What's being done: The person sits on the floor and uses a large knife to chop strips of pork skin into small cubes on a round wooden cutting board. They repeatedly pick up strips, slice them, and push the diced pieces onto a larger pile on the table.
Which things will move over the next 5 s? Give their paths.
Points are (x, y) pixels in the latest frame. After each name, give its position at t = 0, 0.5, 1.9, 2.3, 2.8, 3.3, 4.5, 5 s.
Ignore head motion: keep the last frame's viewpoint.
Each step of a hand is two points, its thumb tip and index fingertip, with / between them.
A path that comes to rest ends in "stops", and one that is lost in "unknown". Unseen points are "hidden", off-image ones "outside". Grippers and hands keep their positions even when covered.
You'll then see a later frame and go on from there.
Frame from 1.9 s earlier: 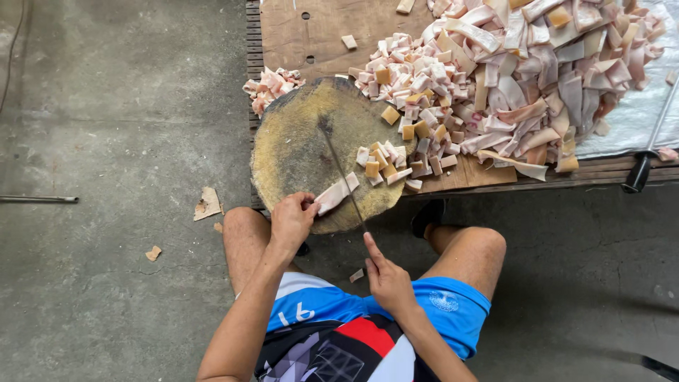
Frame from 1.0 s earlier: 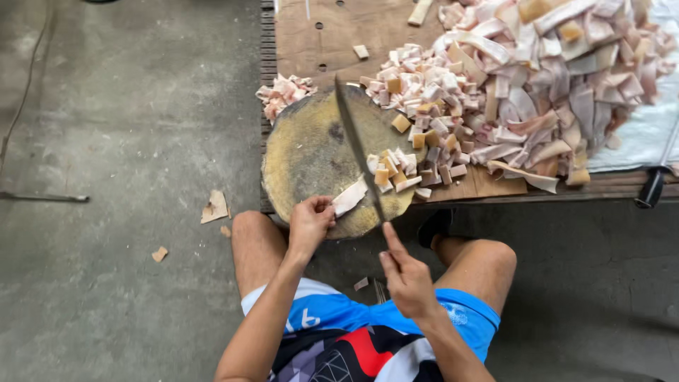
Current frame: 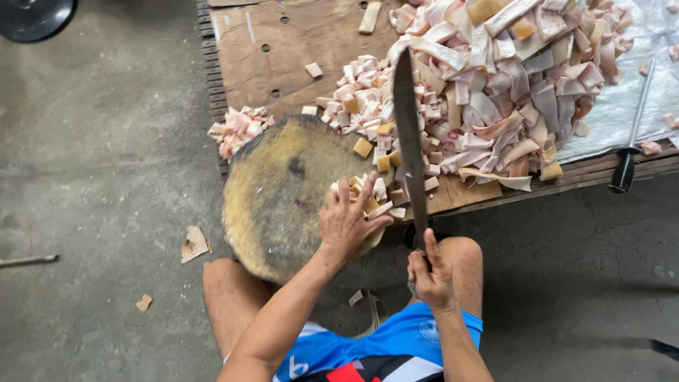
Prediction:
large knife: (414, 170) (464, 170) (499, 139) (523, 135) (480, 125) (479, 137) (388, 207) (377, 206)
handful of diced pork skin: (366, 196) (385, 97) hidden hidden hidden hidden hidden hidden
bunch of pork skin strips: hidden hidden (442, 73) (455, 47) (449, 42) (324, 149) (319, 198) (311, 203)
left hand: (388, 222)/(373, 177) (401, 127)/(401, 90) (392, 91)/(398, 79) (479, 70)/(469, 32) (462, 48)/(462, 38) (338, 146)/(335, 123) (329, 244)/(311, 222) (324, 251)/(316, 245)
right hand: (413, 259)/(430, 231) (435, 242)/(459, 221) (466, 202)/(494, 182) (475, 200)/(505, 184) (455, 195)/(480, 173) (455, 219)/(482, 191) (401, 259)/(411, 223) (393, 259)/(401, 234)

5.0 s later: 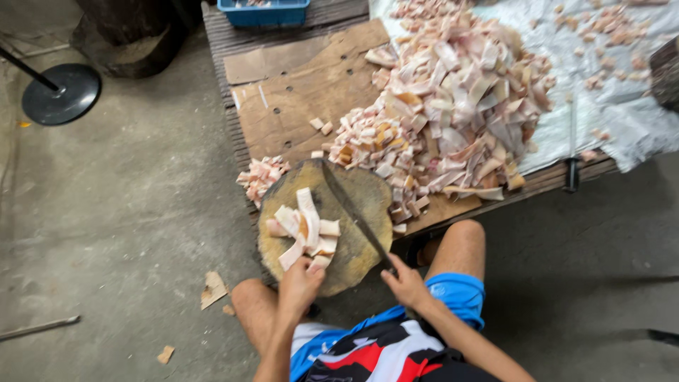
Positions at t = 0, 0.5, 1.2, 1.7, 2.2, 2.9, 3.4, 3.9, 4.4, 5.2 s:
large knife: (363, 226) (354, 240) (346, 219) (352, 220) (363, 226) (357, 228) (356, 227) (358, 226) (361, 232) (381, 234)
bunch of pork skin strips: (306, 228) (289, 217) (289, 217) (288, 228) (296, 210) (299, 208) (285, 204) (294, 208) (276, 207) (292, 206)
pork skin strip: hidden hidden hidden hidden hidden hidden hidden (315, 208) (307, 189) (321, 220)
left hand: (320, 268)/(312, 265) (357, 175)/(363, 166) (345, 125)/(338, 126) (310, 222)/(309, 215) (307, 212)/(302, 194) (290, 182)/(288, 190) (278, 186)/(284, 202) (281, 143)/(276, 173) (303, 194)/(298, 189) (309, 226)/(300, 218)
right hand: (382, 271)/(386, 248) (373, 276)/(370, 257) (360, 251)/(358, 232) (368, 261)/(370, 236) (375, 268)/(377, 240) (370, 274)/(373, 247) (367, 273)/(371, 247) (368, 274)/(372, 246) (374, 278)/(379, 249) (397, 284)/(398, 257)

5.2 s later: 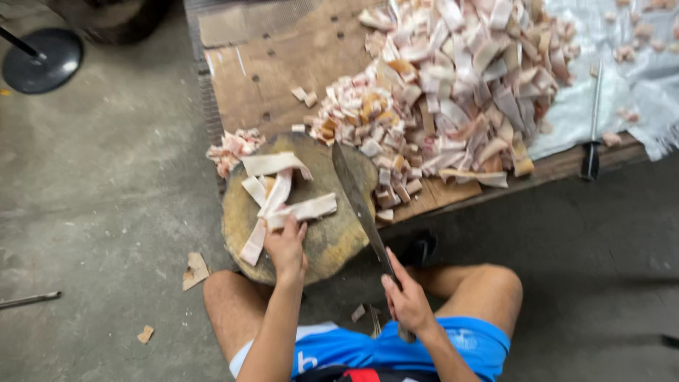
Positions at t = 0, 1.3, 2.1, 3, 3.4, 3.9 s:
large knife: (368, 225) (368, 189) (349, 168) (343, 202) (348, 173) (345, 190)
pork skin strip: (303, 210) (309, 195) (310, 192) (317, 193) (317, 191) (317, 199)
left hand: (290, 217)/(281, 208) (302, 200)/(296, 189) (300, 197)/(302, 190) (307, 202)/(306, 194) (305, 199)/(299, 195) (308, 204)/(304, 197)
right hand: (384, 280)/(386, 250) (384, 257)/(387, 224) (375, 264)/(380, 234) (366, 259)/(365, 229) (376, 275)/(384, 246) (368, 263)/(370, 230)

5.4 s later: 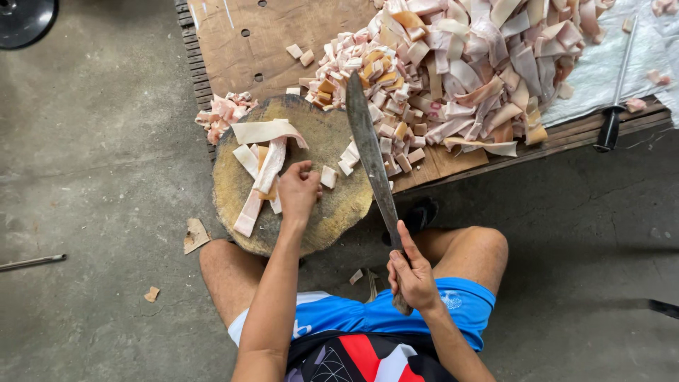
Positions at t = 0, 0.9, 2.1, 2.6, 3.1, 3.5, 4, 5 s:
large knife: (379, 186) (382, 197) (407, 202) (385, 209) (351, 194) (361, 163) (368, 151) (356, 183)
wide pork skin strip: (268, 131) (268, 131) (250, 139) (307, 146) (324, 194) (322, 193) (324, 189) (322, 183)
left hand: (317, 173)/(310, 162) (306, 174)/(324, 181) (308, 127)/(311, 96) (286, 139)/(283, 125) (312, 212)/(306, 201) (306, 211)/(301, 199) (313, 203)/(310, 192) (315, 195)/(310, 182)
right hand: (394, 256)/(401, 222) (397, 270)/(405, 236) (415, 275)/(425, 241) (400, 271)/(406, 239) (367, 261)/(368, 231) (382, 275)/(394, 253) (395, 263)/(402, 232) (378, 247)/(379, 218)

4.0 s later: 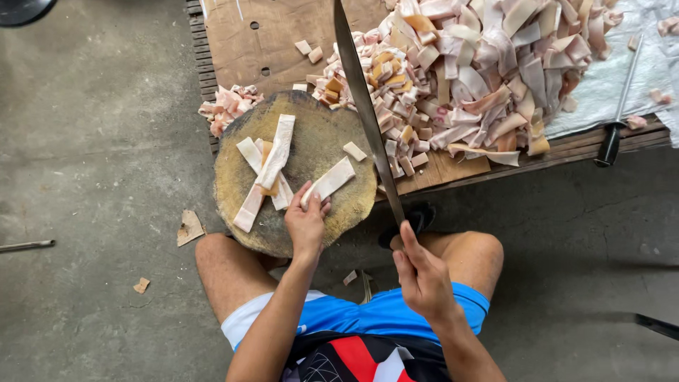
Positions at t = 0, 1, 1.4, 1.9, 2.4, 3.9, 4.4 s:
large knife: (376, 143) (361, 175) (360, 156) (367, 161) (364, 183) (380, 195) (389, 188)
long pork skin strip: (277, 151) (277, 151) (277, 151) (277, 151) (277, 151) (307, 151) (327, 185)
left hand: (315, 194)/(312, 183) (318, 186)/(313, 174) (322, 185)/(317, 174) (321, 191)/(319, 184) (322, 179)/(314, 169) (319, 138)/(310, 132) (303, 184)/(297, 177)
right hand: (399, 257)/(409, 226) (381, 241)/(383, 212) (387, 267)/(398, 243) (394, 262)/(399, 229) (388, 257)/(388, 226) (393, 259)/(399, 228) (399, 261)/(405, 229)

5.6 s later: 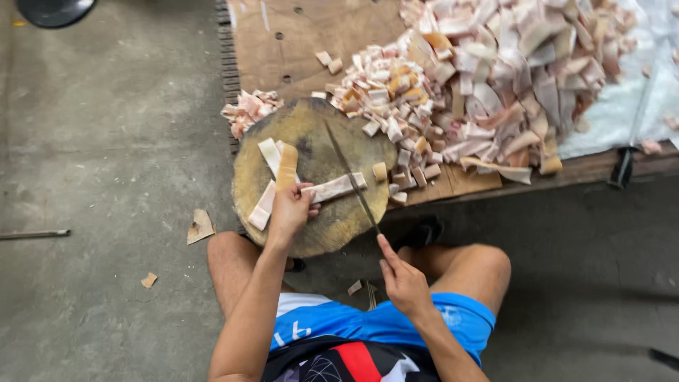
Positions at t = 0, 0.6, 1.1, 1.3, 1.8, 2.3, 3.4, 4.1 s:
large knife: (360, 195) (357, 192) (366, 161) (363, 206) (352, 179) (383, 161) (434, 192) (377, 206)
yellowish pork skin strip: (286, 168) (286, 168) (286, 168) (286, 168) (286, 168) (286, 168) (286, 168) (291, 154)
left hand: (312, 186)/(314, 182) (323, 191)/(319, 185) (324, 189)/(322, 183) (324, 186)/(322, 180) (323, 189)/(317, 183) (320, 186)/(314, 180) (385, 67)/(366, 45) (306, 161)/(308, 149)
right hand: (380, 262)/(381, 234) (377, 258)/(376, 229) (392, 270)/(400, 247) (382, 269)/(383, 238) (378, 270)/(384, 245) (403, 280)/(417, 253) (430, 265)/(442, 236) (393, 263)/(396, 234)

